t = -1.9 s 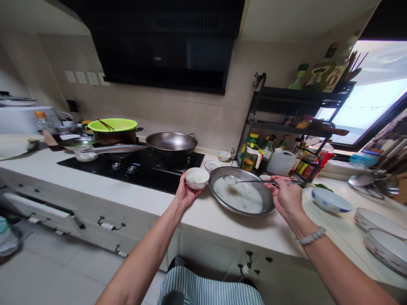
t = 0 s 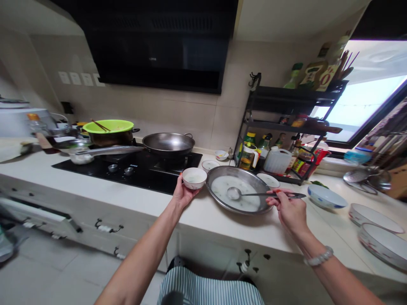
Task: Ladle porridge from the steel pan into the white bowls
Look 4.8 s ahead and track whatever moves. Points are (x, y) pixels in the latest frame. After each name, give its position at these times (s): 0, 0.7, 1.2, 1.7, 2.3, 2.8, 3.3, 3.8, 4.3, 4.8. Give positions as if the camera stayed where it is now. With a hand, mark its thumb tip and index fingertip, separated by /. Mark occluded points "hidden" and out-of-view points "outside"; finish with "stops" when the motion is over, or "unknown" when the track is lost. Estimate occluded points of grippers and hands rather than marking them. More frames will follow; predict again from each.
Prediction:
long-handled steel ladle: (257, 194) (257, 190) (256, 188) (250, 179) (218, 167) (236, 173) (254, 190) (253, 193) (256, 190) (256, 189)
right hand: (273, 187)/(274, 190) (274, 185)/(277, 186) (272, 184)/(275, 184) (265, 171)/(271, 173) (227, 162)/(226, 163) (251, 167)/(251, 170) (264, 185)/(262, 188) (267, 185)/(268, 188) (270, 183)/(272, 186) (270, 183)/(273, 185)

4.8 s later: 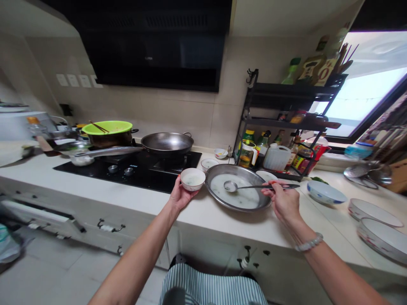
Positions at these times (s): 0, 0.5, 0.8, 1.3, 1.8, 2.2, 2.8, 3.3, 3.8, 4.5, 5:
long-handled steel ladle: (254, 186) (236, 169) (219, 169) (233, 172) (252, 192) (255, 189) (255, 189) (256, 188) (255, 185) (230, 169) (215, 171)
right hand: (268, 180)/(271, 182) (251, 162)/(254, 164) (230, 165)/(227, 167) (248, 166)/(249, 169) (263, 187)/(262, 189) (271, 182)/(272, 185) (271, 183)/(273, 185) (271, 182)/(274, 183) (270, 179)/(272, 181) (244, 160)/(246, 162) (223, 177)/(218, 176)

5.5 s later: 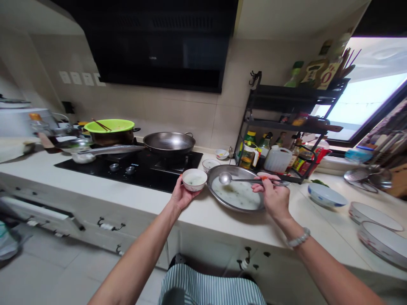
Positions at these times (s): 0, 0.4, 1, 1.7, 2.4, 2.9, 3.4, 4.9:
long-handled steel ladle: (247, 180) (254, 195) (259, 190) (259, 190) (257, 186) (238, 171) (218, 170) (256, 189)
right hand: (261, 174)/(261, 178) (266, 190)/(264, 192) (275, 184)/(277, 186) (273, 184)/(277, 186) (273, 182)/(275, 183) (254, 163)/(257, 165) (226, 174)/(221, 173) (271, 182)/(274, 186)

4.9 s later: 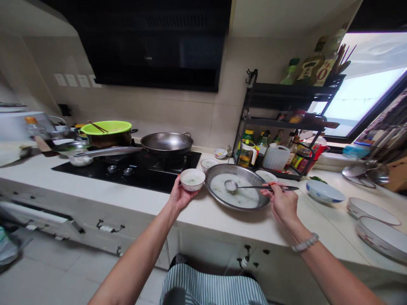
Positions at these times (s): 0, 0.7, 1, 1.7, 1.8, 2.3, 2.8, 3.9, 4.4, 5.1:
long-handled steel ladle: (254, 187) (257, 189) (257, 189) (257, 188) (257, 188) (257, 188) (255, 183) (217, 172) (250, 186) (258, 190)
right hand: (268, 180)/(271, 184) (272, 184)/(275, 185) (272, 183)/(275, 185) (273, 182)/(275, 184) (272, 182)/(275, 185) (272, 182)/(276, 184) (269, 176)/(272, 179) (229, 168)/(227, 170) (259, 179)/(261, 182) (273, 184)/(274, 187)

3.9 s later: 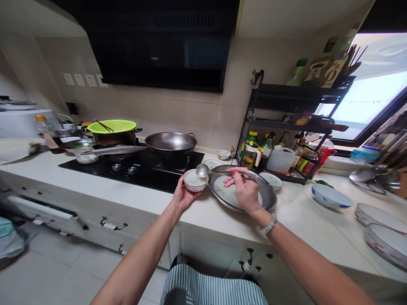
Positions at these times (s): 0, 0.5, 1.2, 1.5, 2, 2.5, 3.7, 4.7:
long-handled steel ladle: (221, 173) (254, 188) (263, 193) (263, 194) (262, 194) (261, 194) (226, 168) (260, 193)
right hand: (234, 170)/(232, 171) (265, 182)/(266, 185) (278, 187)/(280, 190) (279, 189)/(282, 190) (278, 189)/(281, 190) (277, 188)/(280, 189) (239, 160)/(241, 163) (271, 187)/(272, 190)

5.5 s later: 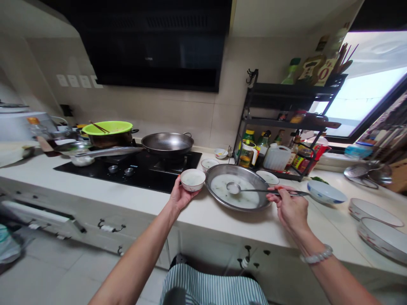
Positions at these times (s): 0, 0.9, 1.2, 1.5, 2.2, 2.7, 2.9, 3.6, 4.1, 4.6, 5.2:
long-handled steel ladle: (259, 191) (255, 188) (254, 187) (250, 181) (216, 170) (235, 172) (248, 182) (255, 190) (255, 188) (254, 187) (238, 171)
right hand: (275, 186)/(276, 187) (270, 183)/(273, 184) (269, 181)/(272, 183) (266, 174)/(269, 176) (224, 169)/(221, 170) (250, 166)/(252, 169) (260, 175)/(261, 179) (270, 183)/(271, 186) (269, 181)/(271, 183) (268, 180)/(271, 183) (253, 163)/(256, 165)

